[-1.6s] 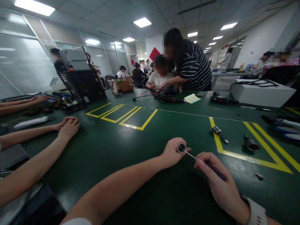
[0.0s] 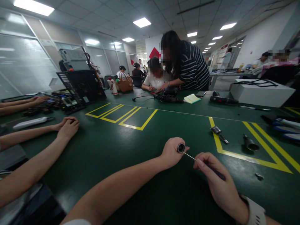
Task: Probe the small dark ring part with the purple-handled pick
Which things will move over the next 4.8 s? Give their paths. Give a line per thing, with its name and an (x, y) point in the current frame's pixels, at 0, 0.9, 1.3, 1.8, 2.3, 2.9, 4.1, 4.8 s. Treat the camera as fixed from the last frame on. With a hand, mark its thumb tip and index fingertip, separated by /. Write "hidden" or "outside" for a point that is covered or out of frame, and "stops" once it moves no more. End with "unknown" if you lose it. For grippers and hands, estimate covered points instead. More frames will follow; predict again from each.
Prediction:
dark tapered tube part with ring end: (181, 148) (181, 149) (181, 148) (181, 148) (181, 149) (181, 148) (185, 154) (184, 152)
left hand: (190, 149)/(183, 151) (190, 150)/(184, 151) (192, 150)/(183, 152) (191, 151)/(183, 151) (192, 152)/(183, 152) (191, 150)/(183, 151) (193, 158)/(187, 156) (192, 157)/(187, 156)

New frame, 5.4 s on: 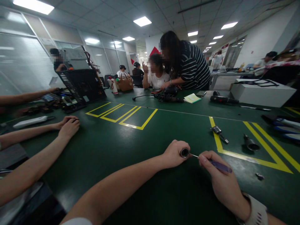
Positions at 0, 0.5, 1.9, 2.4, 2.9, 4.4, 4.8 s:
dark tapered tube part with ring end: (184, 153) (184, 151) (184, 152) (184, 151) (183, 151) (184, 151) (182, 147)
left hand: (192, 157)/(187, 155) (192, 155)/(186, 155) (190, 155)/(186, 154) (189, 154)/(186, 153) (189, 152)/(185, 153) (189, 153)/(186, 153) (190, 152)/(185, 146)
right hand: (200, 156)/(200, 165) (198, 158)/(197, 166) (205, 152)/(201, 161) (203, 154)/(199, 161) (201, 157)/(197, 164) (207, 149)/(207, 157) (210, 148)/(213, 157)

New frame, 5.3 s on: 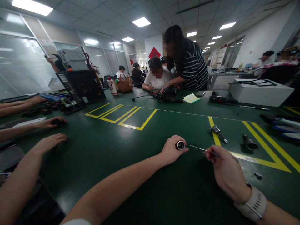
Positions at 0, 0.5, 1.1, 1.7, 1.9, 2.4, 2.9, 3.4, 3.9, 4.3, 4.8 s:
purple-handled pick: (211, 153) (200, 161) (212, 156) (209, 158) (210, 159) (208, 158) (209, 159) (207, 163) (207, 158) (208, 159) (209, 160)
dark tapered tube part with ring end: (180, 145) (174, 139) (182, 149) (183, 153) stops
left hand: (189, 152)/(186, 146) (178, 141)/(175, 137) (192, 156)/(186, 151) (192, 159)/(188, 156) (192, 157)/(187, 155) (192, 157)/(187, 155) (191, 157)/(187, 155) stops
right hand: (211, 145)/(210, 150) (196, 153)/(194, 160) (207, 148)/(205, 158) (201, 149)/(200, 160) (202, 150)/(201, 161) (202, 148)/(200, 159) (200, 150)/(199, 160) (197, 154)/(197, 165) (203, 148)/(200, 158) (201, 149)/(200, 160) (200, 151)/(199, 160)

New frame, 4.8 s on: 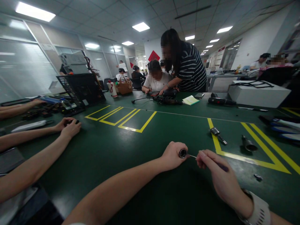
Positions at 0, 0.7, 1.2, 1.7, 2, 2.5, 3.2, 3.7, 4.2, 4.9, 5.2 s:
purple-handled pick: (208, 162) (206, 159) (208, 159) (208, 160) (209, 161) (208, 155) (200, 161) (209, 158) (206, 165) (208, 164) (207, 159)
dark tapered tube part with ring end: (183, 154) (183, 154) (182, 153) (184, 157) (185, 158) (177, 144) (173, 139) (180, 148) (182, 154) stops
left hand: (190, 157)/(185, 156) (190, 158)/(186, 157) (188, 156)/(185, 155) (188, 157)/(186, 158) (188, 158)/(187, 159) (184, 148)/(179, 141) (179, 141)/(176, 138) (188, 153)/(184, 149) (190, 157)/(186, 155) stops
right hand: (199, 153)/(198, 162) (200, 149)/(199, 158) (203, 148)/(204, 157) (203, 148)/(206, 160) (202, 149)/(206, 160) (205, 147)/(206, 154) (197, 154)/(196, 161) (206, 149)/(206, 156) (196, 158)/(196, 167) (198, 155)/(198, 164) (200, 151)/(201, 160)

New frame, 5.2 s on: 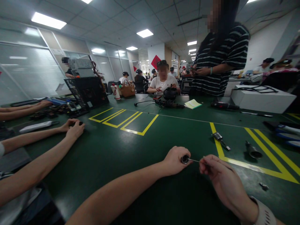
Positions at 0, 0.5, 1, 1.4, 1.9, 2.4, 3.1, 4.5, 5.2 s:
purple-handled pick: (210, 164) (211, 166) (211, 165) (211, 166) (212, 165) (213, 165) (210, 158) (218, 159) (262, 163)
dark tapered tube part with ring end: (185, 159) (186, 161) (186, 162) (187, 162) (187, 162) (188, 163) (182, 149) (199, 161) (224, 165)
left hand: (193, 163)/(189, 161) (192, 163)/(189, 162) (191, 163)/(189, 162) (193, 164)/(190, 163) (192, 165)/(189, 163) (192, 165)/(190, 163) (186, 152)/(184, 147) (203, 170)/(203, 157) (224, 159)/(217, 145)
right hand: (203, 156)/(203, 165) (202, 158)/(203, 165) (205, 155)/(207, 164) (202, 158)/(203, 166) (205, 156)/(206, 165) (207, 157)/(211, 166) (201, 155)/(200, 155) (225, 167)/(211, 160) (251, 168)/(243, 159)

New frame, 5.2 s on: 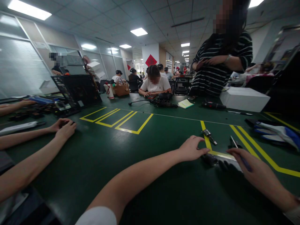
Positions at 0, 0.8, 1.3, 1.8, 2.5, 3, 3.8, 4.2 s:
purple-handled pick: (240, 154) (249, 201) (182, 186) (193, 153) (191, 157) (191, 157) (195, 174) (191, 183)
metal cylinder part with flat stem: (209, 136) (204, 134) (167, 126) (158, 136) (165, 153) (173, 157) (165, 152) (160, 148)
left hand: (211, 153)/(205, 141) (200, 137)/(206, 133) (172, 128)/(171, 124) (159, 140)/(159, 133) (165, 159)/(165, 146) (174, 162)/(173, 151) (166, 156)/(166, 146) (160, 151)/(160, 143)
right hand: (232, 159)/(227, 152) (241, 207)/(226, 188) (182, 193)/(172, 183) (189, 152)/(182, 152) (182, 155)/(184, 166) (182, 156)/(183, 168) (195, 179)/(188, 179) (192, 189)/(187, 192)

